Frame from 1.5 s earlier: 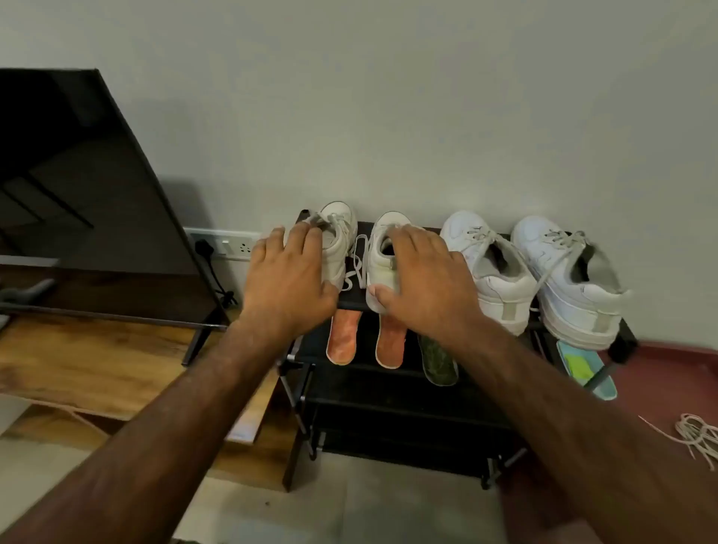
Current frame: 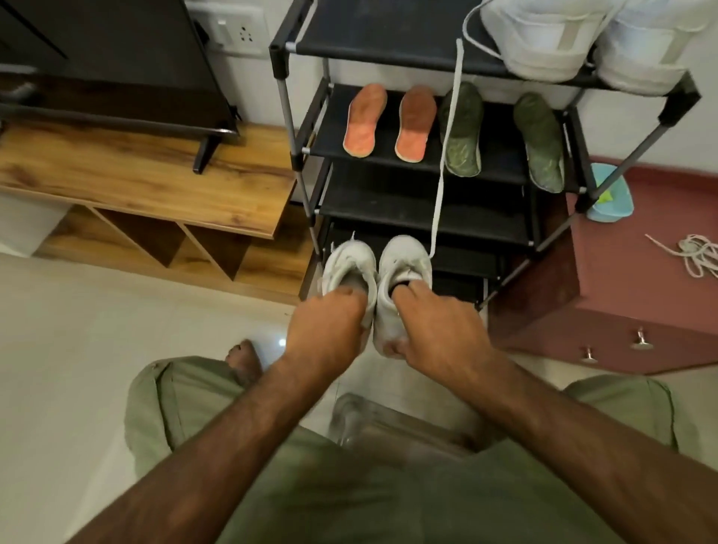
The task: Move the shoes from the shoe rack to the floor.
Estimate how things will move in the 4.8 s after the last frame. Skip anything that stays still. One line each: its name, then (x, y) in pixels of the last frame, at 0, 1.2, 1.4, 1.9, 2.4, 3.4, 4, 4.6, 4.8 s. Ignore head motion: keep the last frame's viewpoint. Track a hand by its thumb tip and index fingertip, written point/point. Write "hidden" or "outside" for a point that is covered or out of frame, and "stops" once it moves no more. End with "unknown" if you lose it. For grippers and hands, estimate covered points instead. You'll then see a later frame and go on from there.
small white sneaker: (349, 278) (340, 300) (343, 322) (343, 317) hidden hidden hidden (349, 321) (349, 321)
small white sneaker: (402, 283) (372, 320) (372, 322) (374, 324) stops
large white sneaker: (544, 28) (544, 28) (544, 28) (544, 28) (544, 28) (527, 15) (542, 26) (558, 212) (494, 295)
large white sneaker: (651, 43) (651, 43) (651, 43) (651, 43) (651, 43) (617, 38) (623, 30) (642, 245) (557, 322)
left hand: (367, 318)/(359, 303) (342, 321)/(342, 314) (324, 363)/(321, 348) (286, 324)/(272, 334) (381, 289)/(380, 245) outside (628, 28)/(616, 13) (672, 327)/(658, 298) (550, 378)/(541, 353)
right hand: (385, 337)/(397, 297) (366, 325)/(362, 311) (364, 339)/(364, 318) (363, 350)/(365, 335) (390, 284)/(378, 256) (658, 27)/outside (653, 39)/(683, 12) (685, 338)/outside (572, 387)/(592, 360)

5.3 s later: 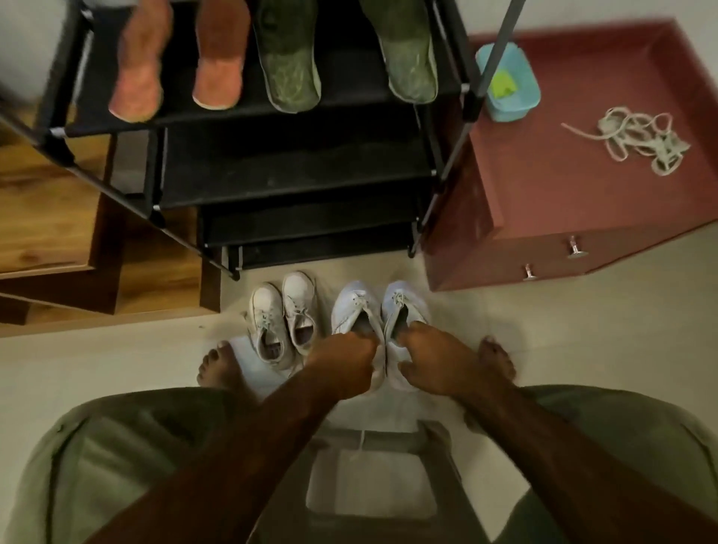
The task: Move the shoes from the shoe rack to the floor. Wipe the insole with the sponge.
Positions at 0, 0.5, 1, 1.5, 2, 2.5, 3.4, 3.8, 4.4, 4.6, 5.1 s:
large white sneaker: (358, 323) (350, 280) (352, 290) (356, 301) (351, 314) stops
large white sneaker: (405, 323) (387, 278) (387, 292) (389, 299) (387, 305) stops
orange insole: (140, 58) (140, 58) (140, 58) (140, 58) (140, 58) (140, 58) (167, 70) (187, 75) (254, 168) (338, 204) (415, 244)
left hand: (367, 363)/(368, 346) (358, 306)/(358, 293) (356, 314)/(359, 301) (363, 354)/(360, 325) (385, 318)/(378, 290) (328, 263)/(316, 205) (66, 69)/(60, 64) (118, 97)/(102, 78) (214, 159)/(220, 155) (327, 211)/(334, 191) (441, 229)/(450, 206)
right hand: (401, 365)/(393, 341) (386, 308)/(379, 291) (394, 324)/(381, 304) (397, 342)/(390, 325) (388, 323)/(388, 299) (362, 262)/(343, 207) (105, 85)/(101, 43) (134, 95)/(149, 79) (241, 207)/(224, 199) (340, 248)/(330, 253) (540, 119)/(528, 125)

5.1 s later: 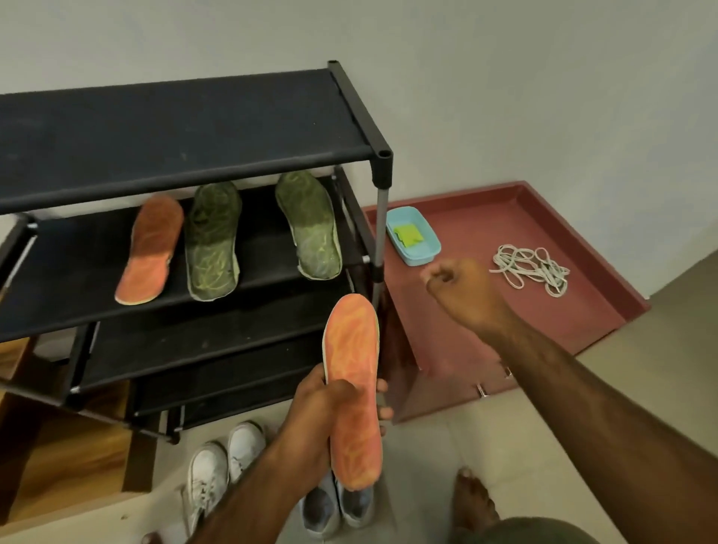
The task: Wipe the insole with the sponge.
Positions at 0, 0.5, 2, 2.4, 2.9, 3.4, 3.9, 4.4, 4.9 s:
orange insole: (353, 390) (375, 382) outside outside outside outside outside outside outside
yellow-green sponge: (408, 234) (399, 234) outside outside outside outside outside outside outside
left hand: (357, 394)/(365, 367) (383, 375)/(387, 348) outside outside outside outside outside outside outside
right hand: (430, 280)/(420, 287) (406, 247)/(396, 236) outside outside outside outside outside outside/(194, 538) outside/(188, 538)

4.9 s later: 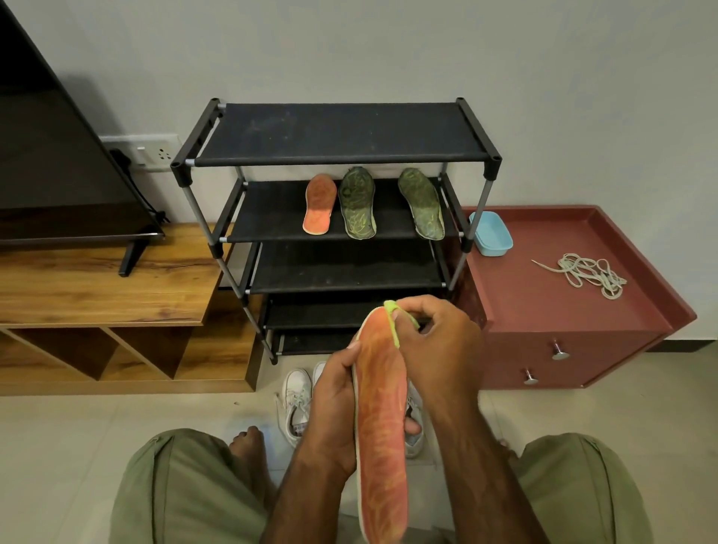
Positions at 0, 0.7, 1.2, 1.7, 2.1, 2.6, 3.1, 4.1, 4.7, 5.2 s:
orange insole: (381, 426) (380, 426) (379, 421) (375, 423) (369, 418) (376, 423) (378, 415) (383, 423) stops
yellow-green sponge: (397, 314) (384, 321) (393, 313) (379, 329) (403, 314) (394, 338) (400, 323) (405, 352) (415, 343) (402, 341)
left hand: (370, 341)/(420, 354) (365, 345)/(413, 355) (365, 341)/(403, 343) (367, 342)/(409, 354) (360, 341)/(397, 354) (372, 342)/(412, 358) (369, 338)/(405, 350) (379, 340)/(416, 360) (384, 347)/(424, 370) (387, 344)/(425, 364)
right hand: (397, 310)/(394, 304) (385, 310)/(383, 306) (399, 308)/(391, 289) (383, 332)/(375, 320) (413, 307)/(405, 299) (393, 339)/(386, 333) (396, 319)/(392, 317) (396, 336)/(402, 333) (410, 330)/(410, 327) (399, 332)/(394, 326)

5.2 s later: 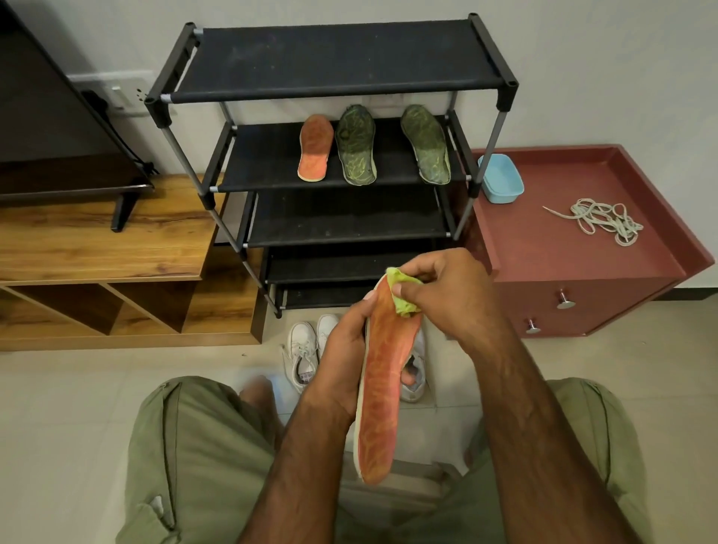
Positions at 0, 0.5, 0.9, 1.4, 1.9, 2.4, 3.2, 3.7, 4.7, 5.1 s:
orange insole: (384, 375) (381, 369) (379, 363) (381, 366) (388, 364) (389, 362) (383, 358) (387, 355) stops
yellow-green sponge: (402, 289) (419, 259) (415, 250) (402, 278) (410, 264) (410, 266) (395, 262) (400, 258) (401, 273) (390, 270)
left hand: (386, 292)/(426, 311) (373, 292)/(410, 312) (367, 285)/(403, 303) (371, 285)/(415, 304) (379, 282)/(421, 308) (383, 282)/(419, 307) (362, 279)/(414, 295) (366, 277)/(416, 294) (365, 277)/(417, 300) (372, 276)/(423, 299)
right hand: (399, 280)/(394, 275) (434, 268)/(420, 247) (411, 251)/(414, 244) (386, 276)/(392, 262) (397, 260)/(400, 255) (394, 262)/(396, 259) (392, 262)/(404, 246) (404, 265)/(397, 250) (400, 277)/(393, 279) (394, 278)/(387, 277)

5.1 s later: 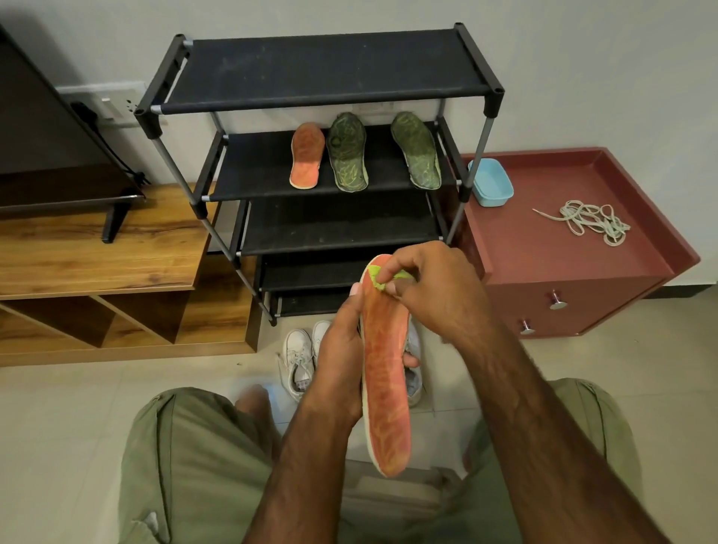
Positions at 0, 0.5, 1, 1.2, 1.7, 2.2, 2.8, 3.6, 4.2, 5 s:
orange insole: (386, 363) (388, 362) (384, 363) (383, 356) (382, 352) (384, 360) (382, 350) (362, 358) (369, 355) (376, 349)
yellow-green sponge: (384, 276) (393, 268) (392, 265) (392, 274) (402, 267) (376, 264) (388, 254) (391, 267) (392, 268) (403, 266)
left hand: (365, 282)/(417, 304) (367, 283)/(422, 311) (367, 281)/(423, 311) (360, 278)/(408, 301) (359, 277)/(404, 297) (359, 279)/(407, 295) (368, 292)/(405, 297) (372, 300)/(402, 306) (377, 294)/(413, 305) (379, 292)/(415, 307)
right hand: (388, 284)/(380, 283) (392, 275)/(383, 272) (390, 269)/(385, 266) (393, 281)/(390, 279) (406, 268)/(402, 268) (382, 272)/(371, 263) (390, 267)/(391, 255) (389, 270)/(386, 264) (393, 268)/(381, 265) (408, 262)/(388, 261)

